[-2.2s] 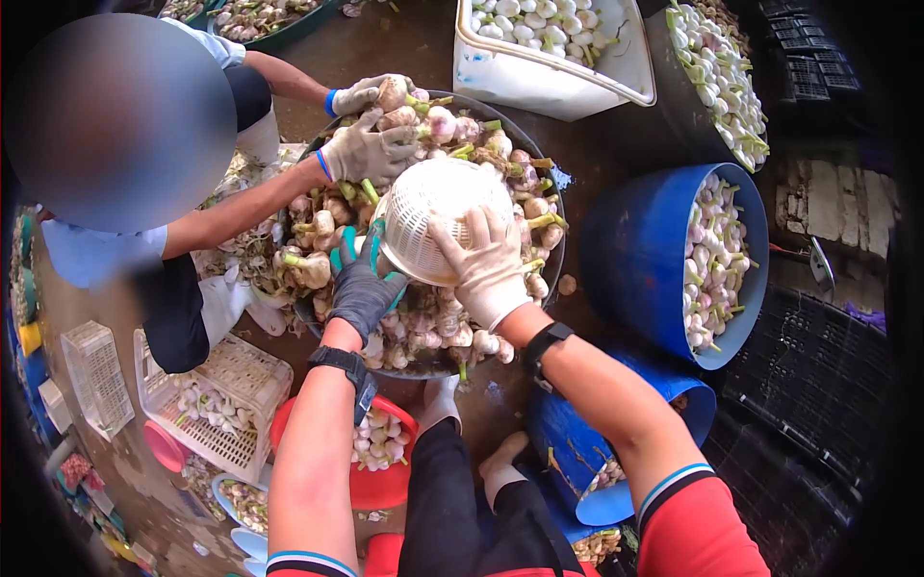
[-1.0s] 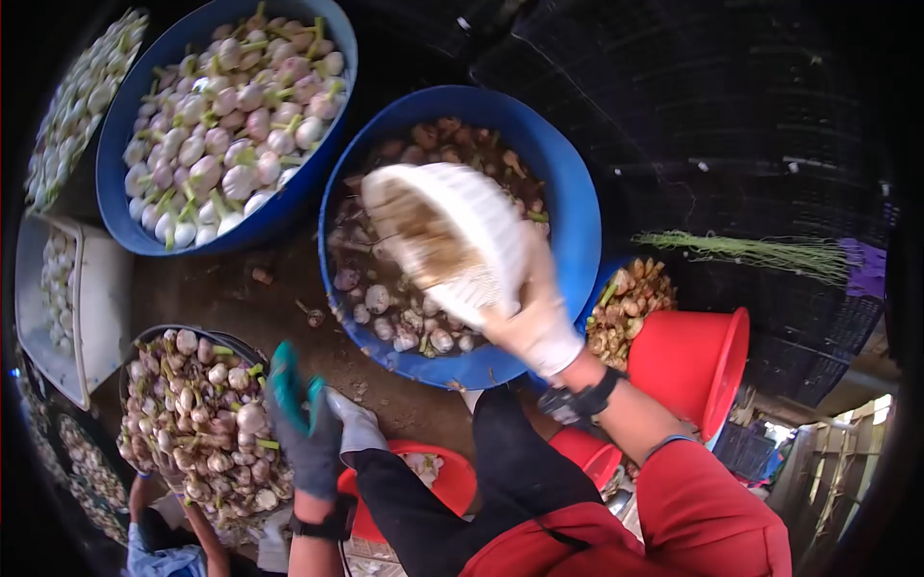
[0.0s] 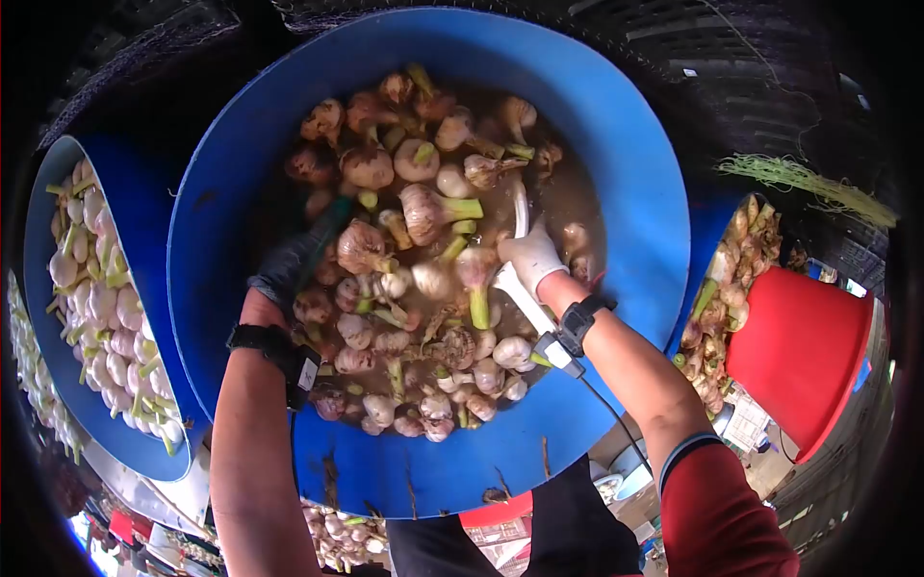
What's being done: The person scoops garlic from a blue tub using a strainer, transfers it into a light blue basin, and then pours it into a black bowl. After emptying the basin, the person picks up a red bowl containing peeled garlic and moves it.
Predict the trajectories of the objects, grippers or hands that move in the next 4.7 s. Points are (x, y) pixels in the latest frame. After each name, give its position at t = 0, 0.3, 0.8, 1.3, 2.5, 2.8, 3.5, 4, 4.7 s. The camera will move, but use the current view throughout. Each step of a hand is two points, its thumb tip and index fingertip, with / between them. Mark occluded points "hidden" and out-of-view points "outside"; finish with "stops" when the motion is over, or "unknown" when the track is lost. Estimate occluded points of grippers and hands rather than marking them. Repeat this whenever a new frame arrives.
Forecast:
white plastic strainer: (517, 231) (486, 239) (469, 250) (523, 328) outside (272, 569) (255, 571) outside (568, 278)
scoopful of garlic bulbs: (430, 238) (420, 256) (420, 260) (475, 365) outside (300, 565) (300, 565) (300, 565) hidden
left hand: (347, 213)/(334, 198) (356, 254)/(354, 227) (396, 301)/(361, 230) (479, 412)/(428, 353) outside (356, 566)/(334, 567) (359, 557)/(339, 554) (374, 562)/(347, 564) (414, 567)/(344, 559)
right hand: (501, 244)/(534, 218) (490, 266)/(503, 234) (490, 284)/(499, 234) (583, 347)/(570, 287) outside (295, 564)/(268, 575) (272, 567)/(245, 574) outside (625, 334)/(693, 228)

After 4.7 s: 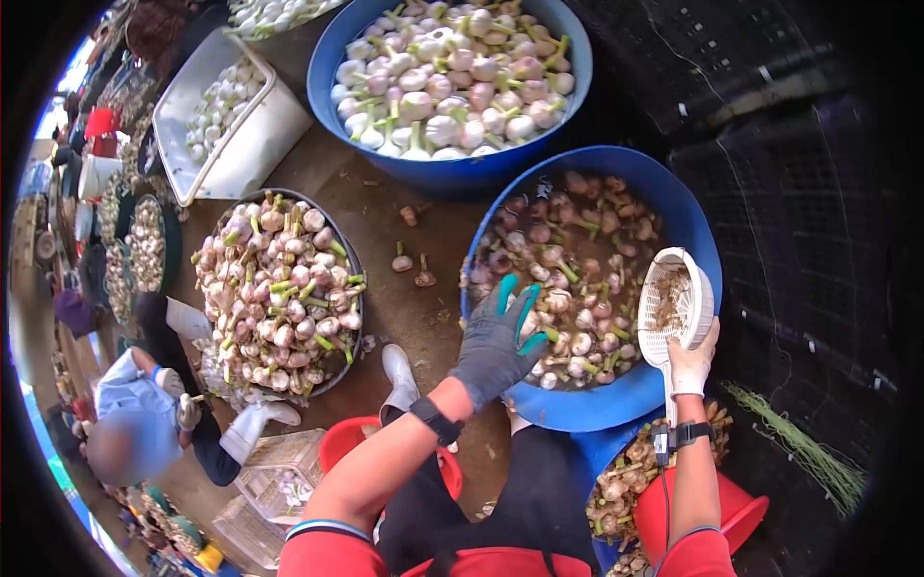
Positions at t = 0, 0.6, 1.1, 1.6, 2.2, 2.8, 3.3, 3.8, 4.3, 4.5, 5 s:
white plastic strainer: (674, 303) (682, 302) (655, 281) (623, 267) (614, 284) (607, 292) (653, 300) (513, 271) (175, 309) (157, 326) (206, 321)
scoopful of garlic bulbs: hidden hidden hidden hidden (589, 272) (589, 285) (643, 316) (504, 306) (180, 341) (183, 349) hidden
left hand: (538, 338)/(529, 288) (575, 294)/(561, 257) (561, 212)/(540, 204) (566, 205)/(553, 199) (589, 239)/(579, 234) (587, 269)/(576, 263) (643, 298)/(619, 263) (484, 287)/(421, 229) (160, 343)/(158, 327) (184, 346)/(185, 337) (209, 335)/(203, 340)
right hand: (673, 341)/(716, 315) (676, 327)/(712, 308) (641, 299)/(672, 284) (611, 277)/(624, 255) (605, 288)/(618, 274) (608, 302)/(623, 283) (670, 319)/(676, 295) (554, 303)/(562, 249) (180, 311)/(177, 277) (173, 328)/(152, 311) (220, 346)/(203, 337)

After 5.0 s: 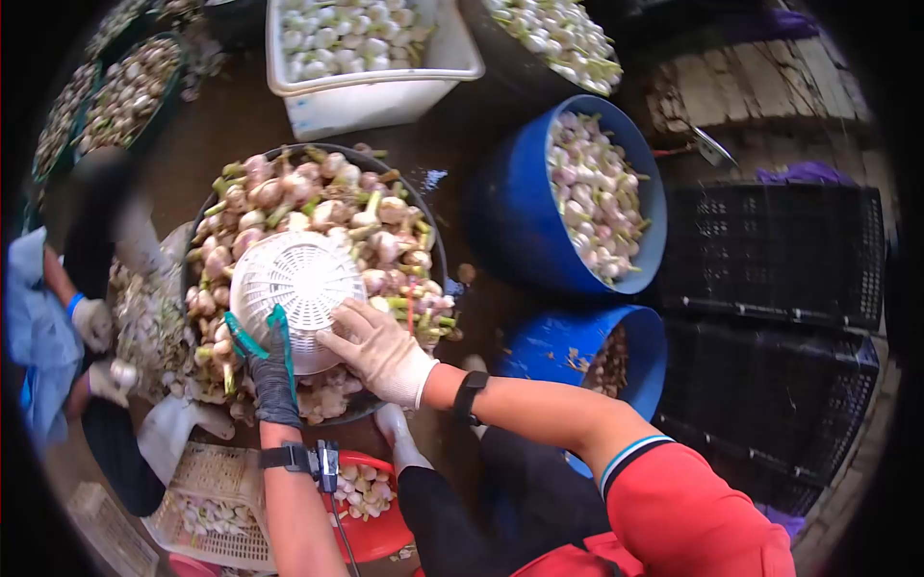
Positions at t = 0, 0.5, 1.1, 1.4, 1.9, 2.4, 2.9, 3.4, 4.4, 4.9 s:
white plastic strainer: (297, 300) (307, 334) (348, 473) (361, 437) (384, 293) (453, 356) (434, 404) (425, 494) (371, 545) (333, 523)
single garlic bulb: (362, 149) (362, 149) (357, 158) (379, 140) (349, 146) (252, 323) (236, 324) hidden hidden hidden
left hand: (274, 318)/(228, 313) (280, 327)/(229, 315) (293, 431)/(274, 452) (319, 443)/(290, 454) (305, 306)/(261, 301) (407, 501)/(376, 479) (452, 541)/(426, 525) outside (589, 568)/(581, 564) (599, 558)/(592, 555)
right hand: (354, 361)/(324, 334) (503, 182)/(492, 171) (358, 162)/(354, 154) (373, 144)/(372, 129) (349, 160)/(329, 135) (268, 336)/(223, 328) (252, 339)/(215, 319) (423, 484)/(408, 476) outside outside

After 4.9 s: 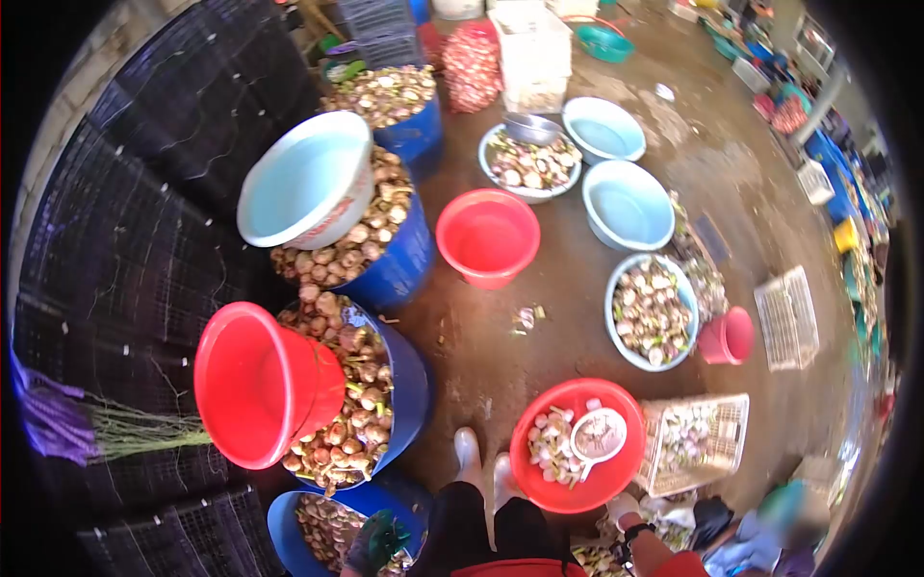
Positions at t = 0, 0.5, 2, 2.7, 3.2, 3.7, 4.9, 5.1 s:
large light blue basin: (306, 180) (306, 180) (320, 188) (308, 191) (300, 186) (306, 226) (478, 456) (491, 491)
left hand: (379, 520)/(384, 514) (336, 427)/(345, 417) (278, 245)/(283, 253) (257, 238)/(252, 249) (273, 240)/(272, 251) (311, 292)/(314, 309) (571, 480)/(574, 489) (596, 503)/(599, 510)
right hand: (605, 500)/(608, 500) (569, 388)/(567, 384) (362, 121)/(366, 120) (346, 129)/(351, 128) (333, 124)/(332, 125) (344, 139)/(343, 143) (373, 373)/(366, 373) (372, 450)/(367, 452)

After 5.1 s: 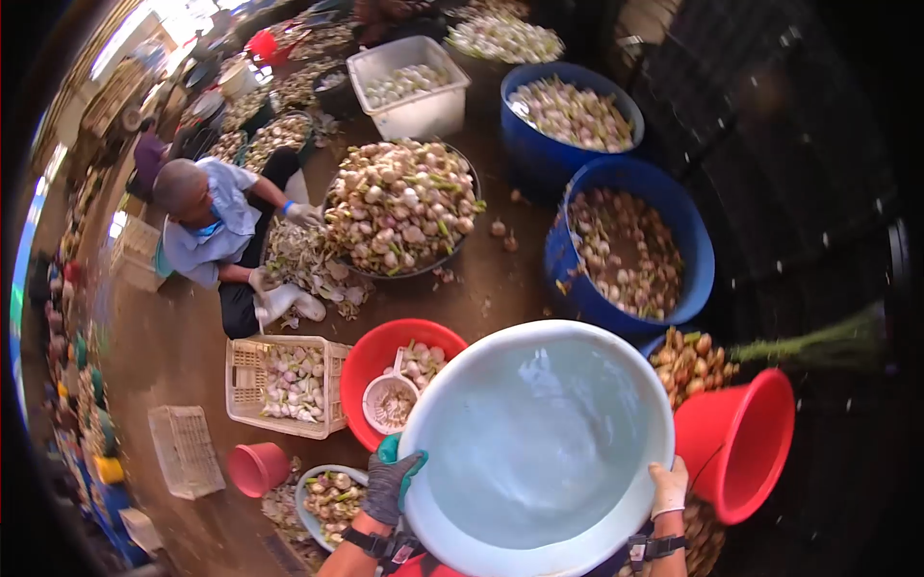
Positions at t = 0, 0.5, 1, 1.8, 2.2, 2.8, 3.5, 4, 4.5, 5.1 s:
large light blue basin: (537, 447) (513, 352) (559, 265) (462, 184) (426, 176) (423, 177) (415, 197) (415, 203) (435, 223) (426, 207)
left hand: (422, 456)/(411, 434) (406, 420)/(393, 411) (453, 302)/(440, 295) (379, 225)/(372, 225) (362, 227)/(354, 234) (364, 233)/(358, 240) (355, 260)/(352, 269) (357, 268)/(355, 278) unknown
right hand: (652, 465)/(656, 456) (613, 307)/(617, 304) (653, 252)/(655, 252) (553, 149)/(557, 151) (494, 130)/(499, 133) (482, 128)/(488, 130) (465, 144)/(472, 146) (465, 148)/(472, 149) (474, 151)/(481, 151) (483, 155)/(491, 157)

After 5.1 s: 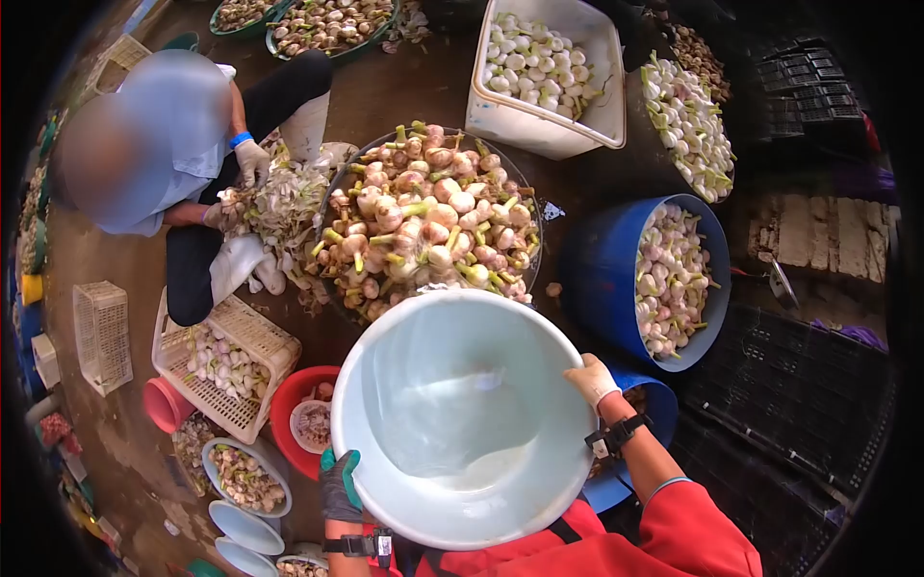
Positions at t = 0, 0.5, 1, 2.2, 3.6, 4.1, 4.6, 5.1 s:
large light blue basin: (462, 418) (458, 423) (437, 425) outside outside outside stops
left hand: (353, 455)/(345, 442) (358, 460)/(348, 449) (361, 499)/(348, 488) outside outside outside outside outside
right hand: (566, 373)/(571, 367) (566, 371)/(571, 364) (553, 357)/(555, 344) (348, 544)/(335, 532) outside outside outside outside/(308, 573)

